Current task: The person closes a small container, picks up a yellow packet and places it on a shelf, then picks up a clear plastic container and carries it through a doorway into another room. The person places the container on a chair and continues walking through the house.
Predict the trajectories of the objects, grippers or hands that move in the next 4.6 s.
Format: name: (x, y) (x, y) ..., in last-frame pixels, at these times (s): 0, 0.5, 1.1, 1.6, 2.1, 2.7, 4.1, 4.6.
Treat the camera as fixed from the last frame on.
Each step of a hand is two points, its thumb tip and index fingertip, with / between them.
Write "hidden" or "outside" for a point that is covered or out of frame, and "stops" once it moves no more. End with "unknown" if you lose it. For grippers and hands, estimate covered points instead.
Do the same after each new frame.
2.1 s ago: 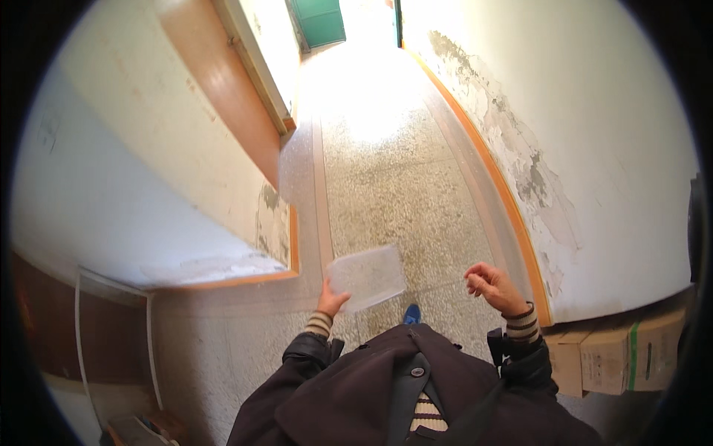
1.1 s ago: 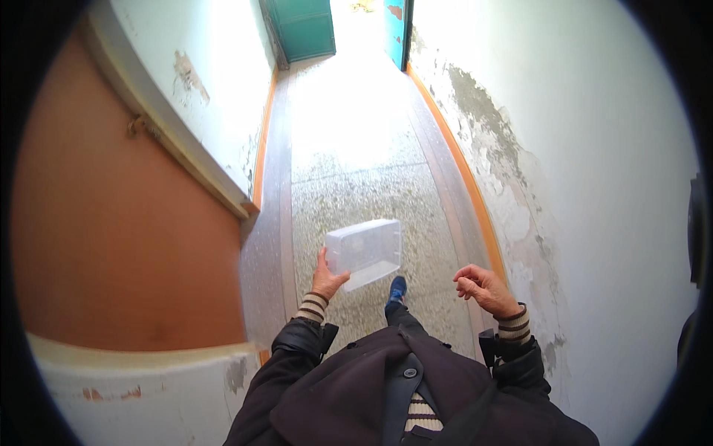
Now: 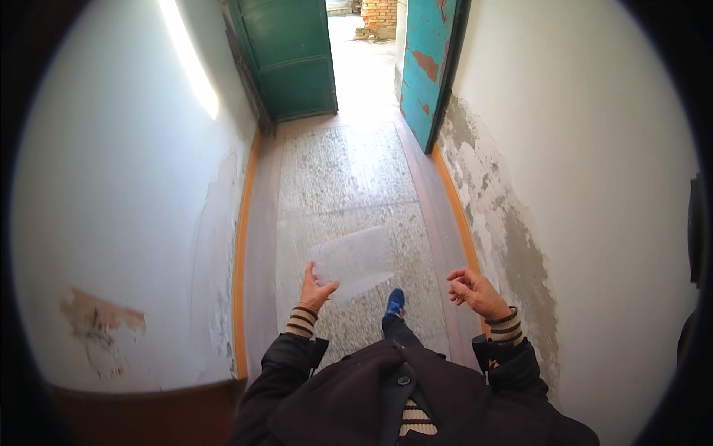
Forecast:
clear plastic container: (352, 263) (349, 155) (379, 80) (370, 48) (363, 24) (327, 18) (293, 19) (273, 19)
left hand: (334, 286)/(312, 267) (319, 162)/(320, 165) (358, 83)/(359, 90) (346, 59)/(349, 68) (337, 94)/(333, 98) (340, 79)/(338, 83) (292, 21)/(292, 25) (271, 21)/(271, 24)
right hand: (453, 281)/(449, 280) (404, 124)/(403, 139) (401, 73)/(405, 77) (388, 41)/(390, 42) (376, 24)/(378, 26) (340, 17)/(342, 18) (302, 14)/(302, 15) (280, 15)/(281, 16)

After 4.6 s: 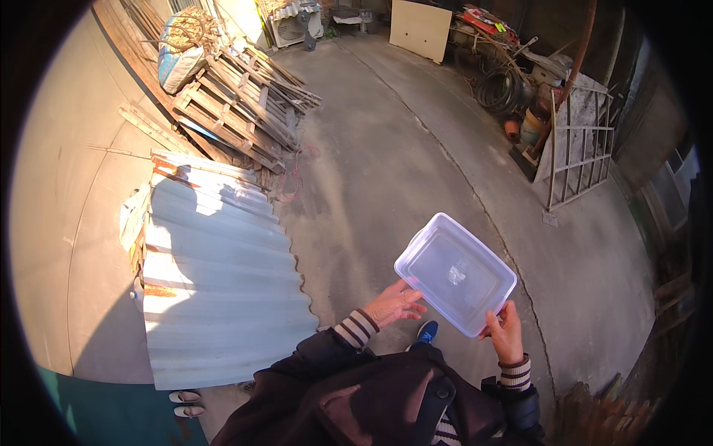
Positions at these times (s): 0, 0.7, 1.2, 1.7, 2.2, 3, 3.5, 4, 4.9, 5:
clear plastic container: (456, 274) (395, 116) (394, 65) (367, 49) (372, 27) (324, 21) (283, 24) (239, 30) (222, 42) (223, 41)
left hand: (419, 291)/(424, 283) (380, 134)/(380, 136) (384, 76)/(384, 79) (363, 56)/(362, 62) (350, 53)/(350, 58) (334, 101)/(336, 105) (312, 91)/(313, 93) (339, 98)/(340, 99) stops
right hand: (488, 311)/(492, 309) (435, 132)/(433, 131) (419, 74)/(420, 78) (389, 50)/(389, 51) (388, 33)/(390, 34) (337, 22)/(338, 22) (294, 22)/(295, 23) (251, 28)/(251, 28) (229, 35)/(229, 36) (229, 35)/(229, 35)

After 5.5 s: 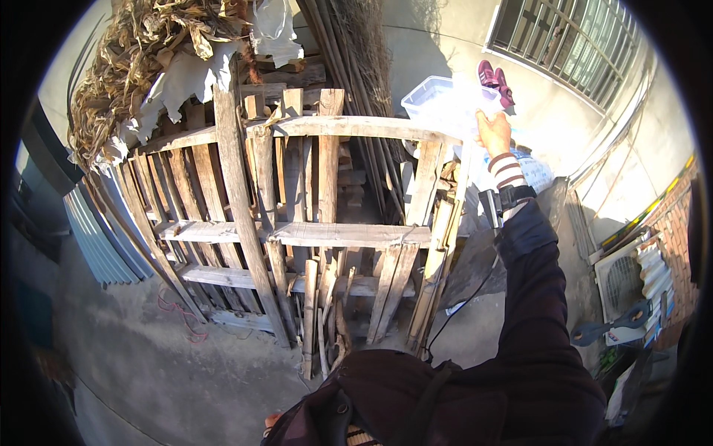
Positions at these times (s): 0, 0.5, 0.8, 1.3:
left hand: (281, 413)/(281, 415) (284, 414)/(282, 416) (285, 420)/(283, 421) (279, 430)/(280, 431)
right hand: (475, 109)/(487, 119) (486, 110)/(498, 122) (447, 169)/(452, 173) (335, 315)/(341, 317)

